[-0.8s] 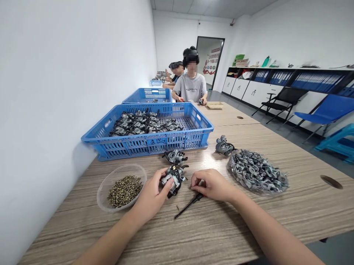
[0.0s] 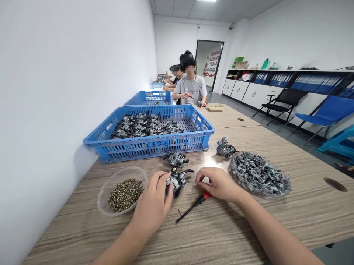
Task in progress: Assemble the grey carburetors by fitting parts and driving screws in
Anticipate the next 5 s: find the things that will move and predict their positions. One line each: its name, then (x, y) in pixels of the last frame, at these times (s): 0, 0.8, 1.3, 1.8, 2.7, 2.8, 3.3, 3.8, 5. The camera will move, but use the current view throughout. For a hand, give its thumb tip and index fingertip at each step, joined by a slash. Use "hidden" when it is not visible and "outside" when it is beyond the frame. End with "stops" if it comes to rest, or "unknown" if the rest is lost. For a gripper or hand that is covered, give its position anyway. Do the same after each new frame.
grey carburetor: (225, 149) (225, 149) (225, 149) (225, 149) (225, 149) (225, 149) (228, 153) (198, 158) (181, 157)
left hand: (171, 185)/(172, 175) (136, 198)/(141, 195) (137, 190)/(137, 195) (140, 190)/(138, 196) (211, 153)/(214, 150) (219, 157)/(227, 146) (219, 156)/(227, 150) (193, 162)/(201, 155) (175, 186)/(171, 172)
right hand: (200, 182)/(199, 183) (199, 181)/(198, 180) (209, 165)/(209, 161) (203, 174)/(202, 171) (203, 182)/(200, 180) (204, 182)/(201, 180) (207, 181)/(205, 180) (207, 186)/(203, 184) (197, 179)/(203, 182)

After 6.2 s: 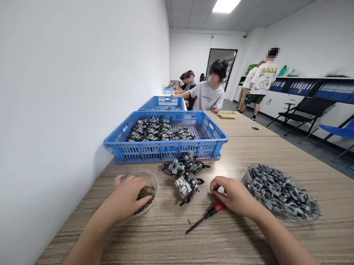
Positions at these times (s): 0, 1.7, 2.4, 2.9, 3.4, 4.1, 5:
small grey metal flange: hidden hidden (198, 187) (201, 193) (203, 198) stops
left hand: (149, 193)/(150, 191) (259, 170)/(259, 171) (200, 192)/(194, 187) (201, 199)/(201, 187) (202, 204)/(204, 194) (201, 204)/(203, 195) (202, 204)/(201, 199)
right hand: (217, 191)/(213, 192) (213, 187)/(211, 181) (209, 183)/(216, 183) (208, 190)/(219, 196) (208, 192)/(221, 197) (208, 193)/(222, 199) (209, 195)/(223, 201)

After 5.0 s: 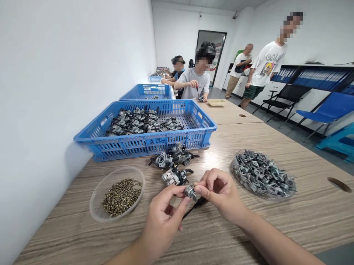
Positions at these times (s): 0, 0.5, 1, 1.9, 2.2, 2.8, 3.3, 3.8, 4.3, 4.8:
small grey metal flange: (191, 192) (196, 199) (196, 200) (195, 197) (187, 190) (176, 178) (174, 175) (181, 184) (183, 182) (184, 184)
small brass screw: hidden hidden hidden hidden (193, 180) hidden hidden (188, 185) (188, 186) (190, 189)
left hand: (189, 198)/(189, 191) (191, 206)/(197, 197) (191, 207)/(198, 200) (196, 205)/(193, 192) (190, 195)/(185, 177) (178, 183)/(175, 168) (180, 181)/(173, 168) (188, 189)/(177, 180) (188, 188)/(181, 178) (188, 189)/(182, 180)
right hand: (196, 188)/(211, 192) (200, 201)/(203, 187) (200, 199)/(196, 191) (194, 189)/(192, 186) (195, 179)/(194, 180) (189, 182)/(190, 181) (192, 177)/(191, 179) (193, 187)/(189, 185) (193, 190)/(192, 187) (196, 192)/(195, 192)

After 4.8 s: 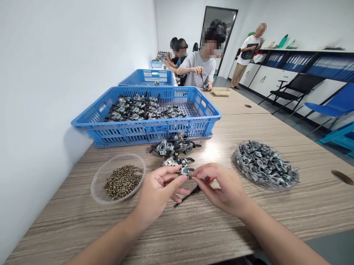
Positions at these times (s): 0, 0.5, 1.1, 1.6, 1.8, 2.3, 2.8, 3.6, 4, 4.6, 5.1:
grey carburetor: (176, 162) (176, 162) (176, 162) (176, 162) (176, 162) (176, 162) (176, 162) (176, 162) (176, 162) (176, 166) (176, 169)
small grey metal flange: (185, 172) (187, 175) (187, 176) (186, 174) (185, 172) (185, 173) (191, 180) (195, 184) (195, 171) (196, 162) (191, 168)
left hand: (189, 176)/(183, 167) (192, 181)/(184, 171) (192, 181)/(184, 173) (191, 179)/(183, 170) (190, 177)/(182, 170) (190, 179)/(185, 168) (194, 186)/(191, 173) (195, 186)/(180, 173) (175, 172)/(162, 170) (178, 173)/(169, 159) (182, 176)/(169, 169)
right hand: (197, 180)/(197, 180) (199, 182)/(198, 184) (195, 184)/(196, 180) (194, 181)/(191, 177) (195, 181)/(190, 178) (193, 182)/(190, 181) (194, 185)/(189, 176) (193, 197)/(187, 179) (190, 179)/(188, 166) (191, 168)/(190, 156) (187, 173)/(186, 161)

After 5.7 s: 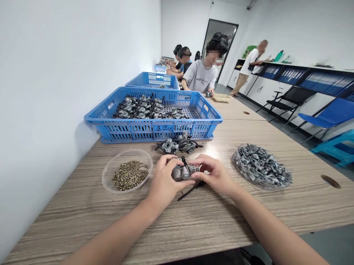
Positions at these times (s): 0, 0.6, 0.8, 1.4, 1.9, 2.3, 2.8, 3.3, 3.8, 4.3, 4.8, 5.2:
left hand: (191, 180)/(183, 166) (189, 177)/(185, 168) (188, 178)/(184, 168) (188, 178)/(184, 168) (189, 182)/(185, 170) (191, 183)/(187, 171) (192, 184)/(186, 172) (193, 183)/(187, 171) (193, 182)/(186, 172) (191, 183)/(188, 172) (192, 186)/(185, 171) (193, 186)/(185, 167)
right hand: (191, 175)/(189, 163) (193, 176)/(190, 165) (194, 177)/(191, 166) (194, 177)/(192, 165) (194, 180)/(192, 167) (196, 180)/(193, 169) (196, 181)/(193, 169) (196, 180)/(192, 167) (196, 177)/(193, 170) (195, 177)/(195, 168) (195, 177)/(191, 171) (195, 177)/(191, 171)

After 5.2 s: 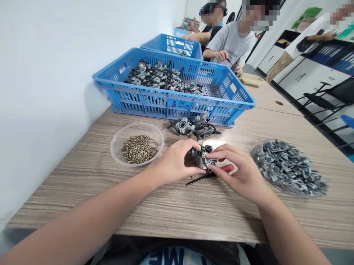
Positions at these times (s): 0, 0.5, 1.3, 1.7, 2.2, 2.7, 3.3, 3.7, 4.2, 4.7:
left hand: (205, 174)/(199, 152) (205, 173)/(203, 156) (210, 175)/(202, 155) (207, 166)/(204, 156) (204, 161)/(208, 157) (204, 161)/(208, 158) (205, 162)/(206, 158) (206, 163)/(206, 158) (205, 163)/(207, 158) (206, 166)/(208, 158)
right hand: (210, 165)/(206, 158) (209, 165)/(206, 156) (210, 163)/(207, 155) (211, 164)/(210, 158) (209, 170)/(213, 161) stops

